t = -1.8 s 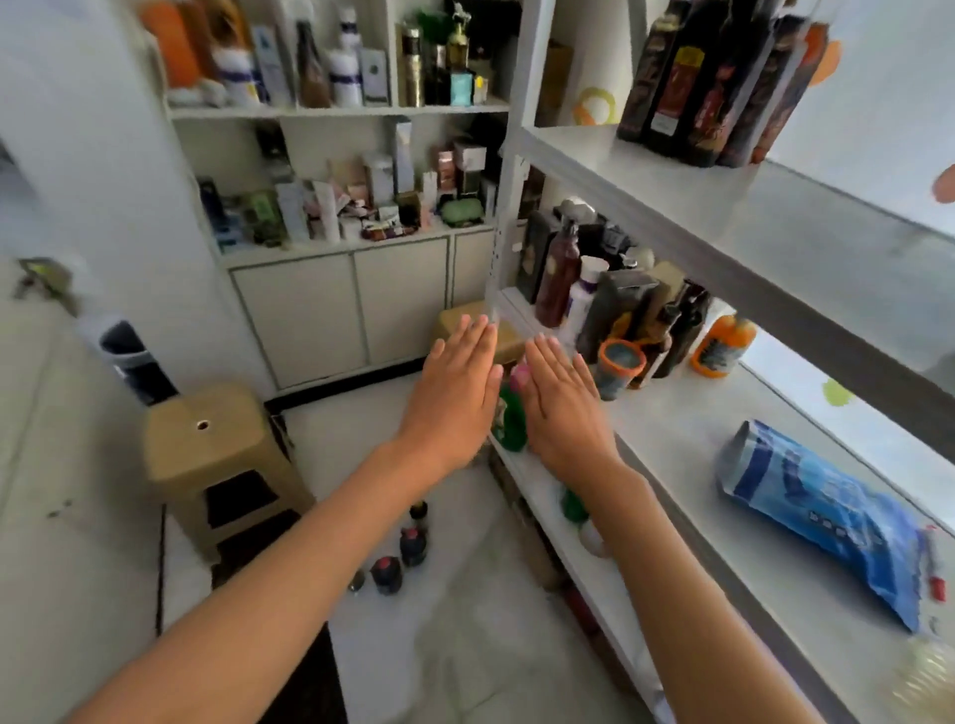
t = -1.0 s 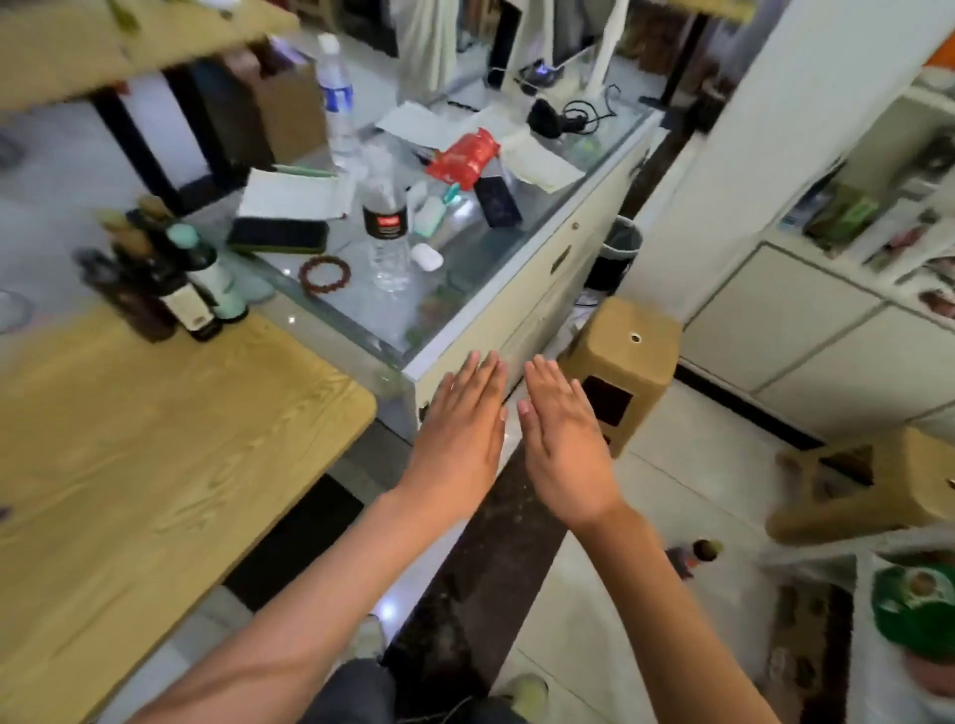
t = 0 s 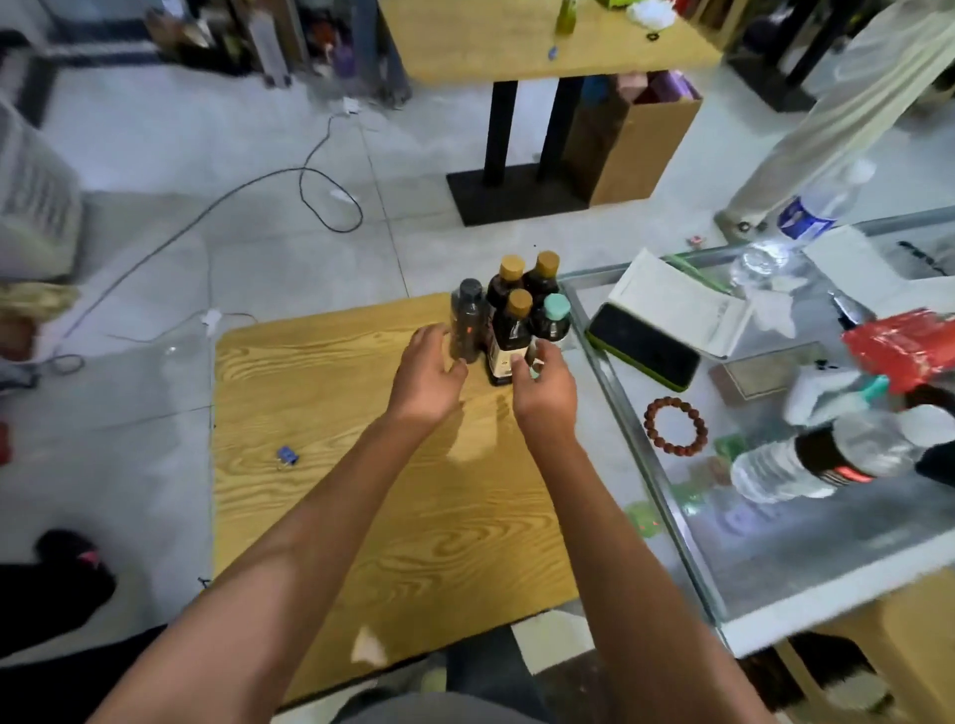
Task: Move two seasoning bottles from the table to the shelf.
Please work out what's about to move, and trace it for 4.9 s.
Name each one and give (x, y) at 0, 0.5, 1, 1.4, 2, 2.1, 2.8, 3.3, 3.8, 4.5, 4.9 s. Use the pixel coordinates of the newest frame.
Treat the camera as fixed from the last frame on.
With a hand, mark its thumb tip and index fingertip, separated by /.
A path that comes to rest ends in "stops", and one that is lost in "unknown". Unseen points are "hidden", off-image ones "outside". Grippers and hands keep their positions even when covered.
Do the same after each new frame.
dark seasoning bottle with black cap: (469, 321) (463, 317) (451, 346) (461, 433) (740, 721) outside hidden hidden hidden hidden hidden
square soy sauce bottle with gold cap and cream label: (510, 339) (506, 329) (496, 351) (512, 432) outside outside hidden hidden hidden hidden hidden
left hand: (461, 361)/(448, 324) (481, 319)/(456, 278) (472, 353)/(446, 324) (491, 414)/(465, 394) outside/(842, 717) outside unknown
right hand: (519, 357)/(538, 343) (487, 333)/(530, 319) (484, 356)/(498, 327) (506, 430)/(534, 397) outside outside unknown

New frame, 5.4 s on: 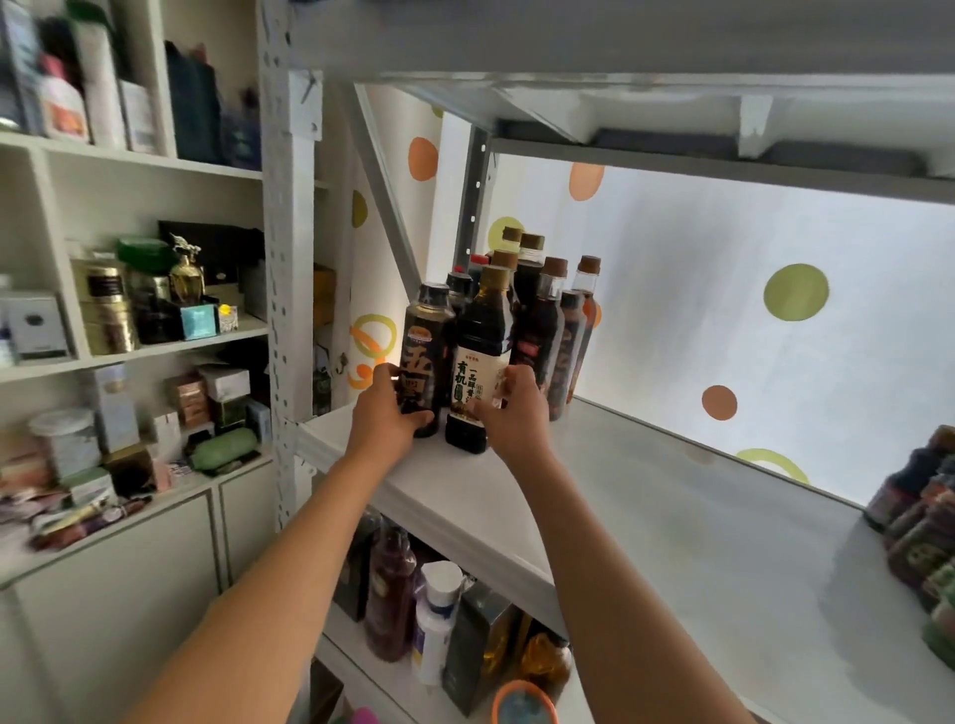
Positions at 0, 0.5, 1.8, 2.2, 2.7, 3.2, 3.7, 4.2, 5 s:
dark seasoning bottle with black cap: (422, 361) (419, 341) (419, 351) stops
square soy sauce bottle with gold cap and cream label: (479, 363) (467, 343) stops
left hand: (434, 413)/(405, 373) (428, 396)/(405, 360) (425, 537)/(417, 483) outside unknown
right hand: (471, 399)/(499, 375) (460, 384)/(488, 359) (466, 550)/(482, 490) outside unknown

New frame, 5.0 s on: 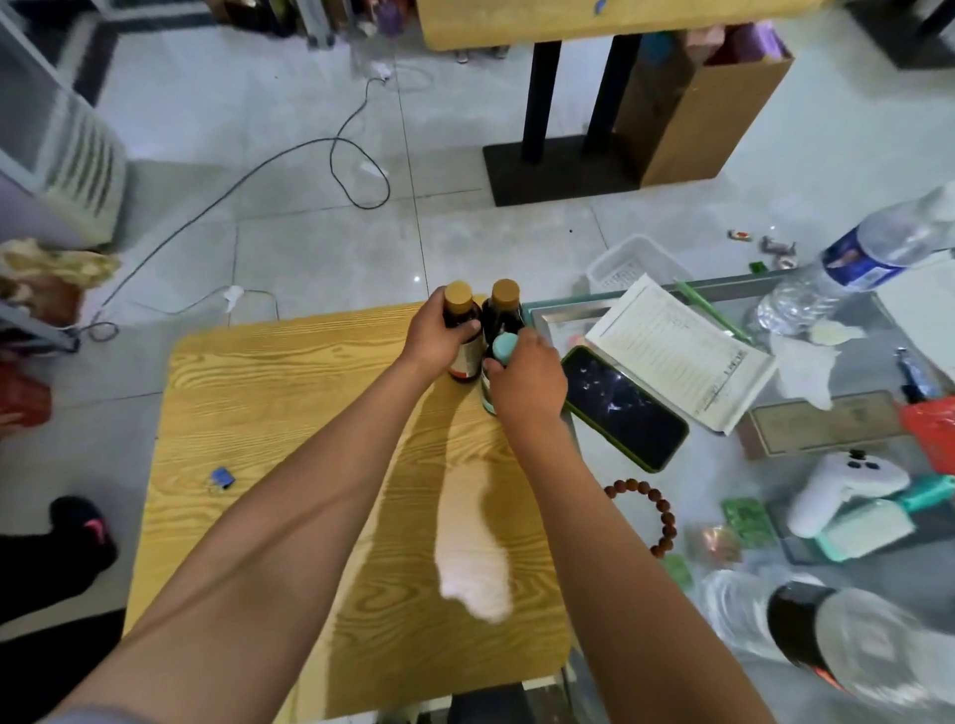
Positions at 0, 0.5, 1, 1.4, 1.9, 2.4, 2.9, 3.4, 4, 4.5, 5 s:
seasoning bottle with gold cap and red-and-white label: (463, 331) (438, 391) (401, 568) outside hidden hidden hidden hidden hidden hidden hidden
seasoning bottle with teal cap and label: (498, 370) (484, 401) (467, 607) outside hidden hidden hidden hidden hidden hidden hidden
left hand: (477, 326)/(465, 300) (460, 360)/(418, 362) (431, 558)/(364, 545) outside unknown
right hand: (494, 357)/(519, 337) (467, 390)/(487, 364) (439, 608)/(511, 575) outside unknown

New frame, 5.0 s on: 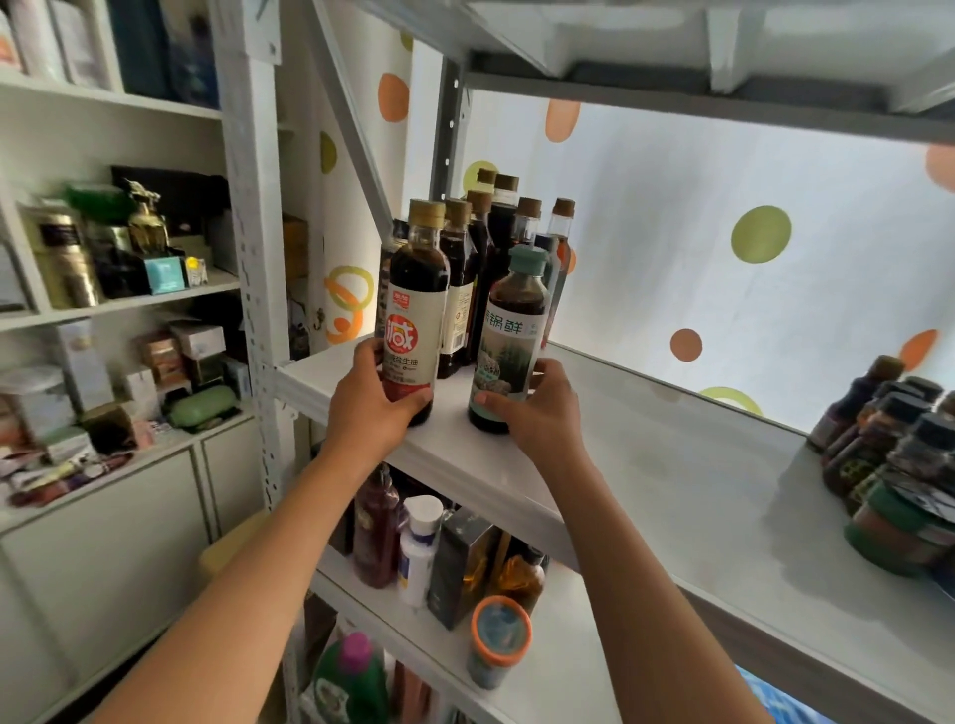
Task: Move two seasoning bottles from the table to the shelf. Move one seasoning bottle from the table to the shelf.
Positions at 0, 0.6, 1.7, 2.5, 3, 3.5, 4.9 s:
seasoning bottle with gold cap and red-and-white label: (415, 313) (389, 293) (377, 295) stops
seasoning bottle with teal cap and label: (509, 340) (485, 312) stops
left hand: (433, 390)/(387, 340) (403, 363)/(370, 319) (394, 371)/(349, 326) outside unknown
right hand: (478, 393)/(522, 364) (459, 361)/(493, 341) (476, 403)/(487, 374) outside/(335, 718) unknown

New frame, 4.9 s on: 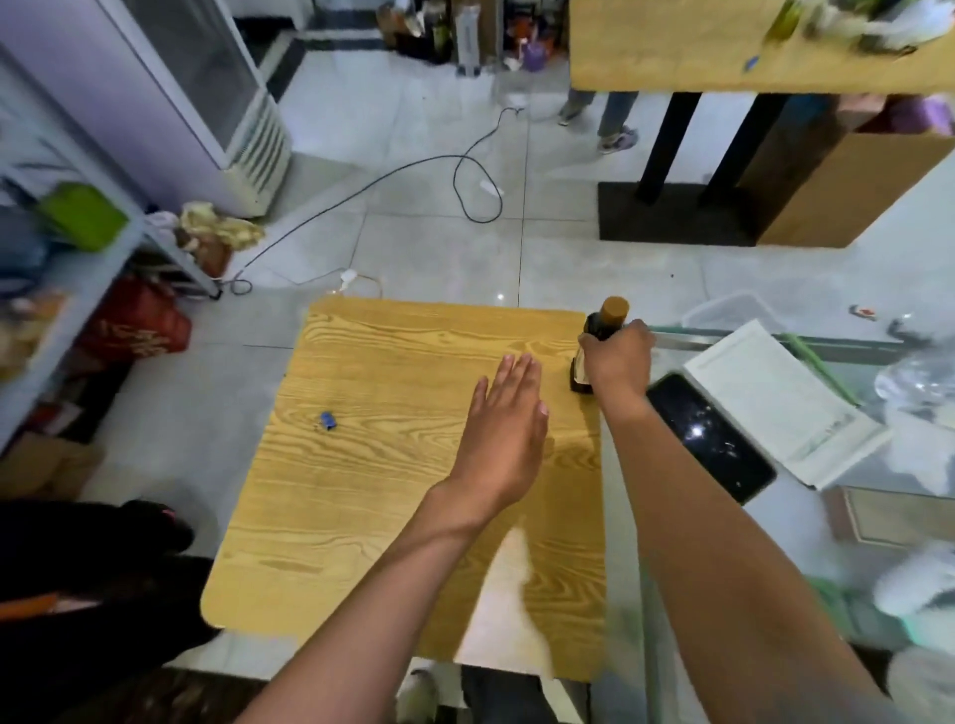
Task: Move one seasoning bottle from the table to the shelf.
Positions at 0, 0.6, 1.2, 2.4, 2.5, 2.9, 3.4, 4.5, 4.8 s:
square soy sauce bottle with gold cap and cream label: (595, 346) (571, 350) (498, 469) hidden hidden hidden hidden hidden hidden
left hand: (541, 398)/(532, 353) (527, 371)/(516, 333) (476, 468)/(464, 417) unknown
right hand: (585, 334)/(622, 332) (558, 354)/(581, 334) (523, 434)/(593, 413) unknown

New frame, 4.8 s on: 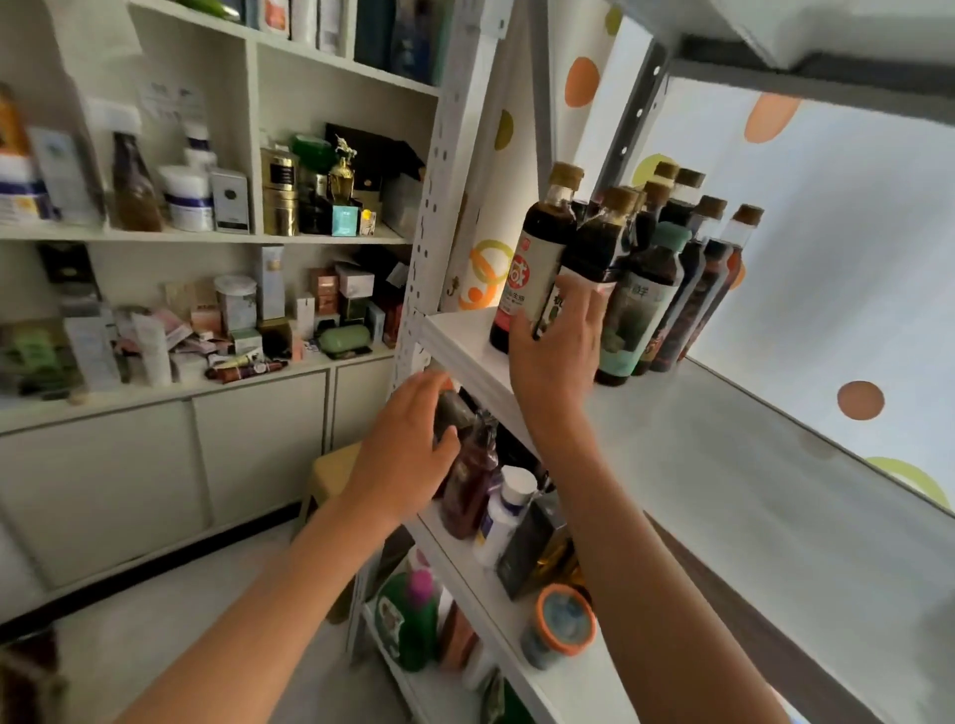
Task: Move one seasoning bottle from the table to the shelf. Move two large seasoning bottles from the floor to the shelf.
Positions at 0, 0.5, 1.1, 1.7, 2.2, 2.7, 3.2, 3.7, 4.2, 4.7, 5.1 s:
large dark jug with red cap and red handle: outside outside outside outside outside outside outside outside (274, 537) (523, 390) (672, 378)
large dark jug with red cap: outside outside outside outside outside outside outside outside (382, 527) (648, 427) (775, 431)
left hand: (457, 422)/(446, 361) (243, 528)/(235, 478) outside outside outside outside outside outside (313, 490)/(302, 483) (638, 272)/(619, 262) (794, 245)/(771, 290)
right hand: (519, 308)/(557, 280) (272, 509)/(287, 475) outside outside outside outside outside outside (378, 454)/(413, 498) (723, 253)/(712, 296) (888, 272)/(868, 292)

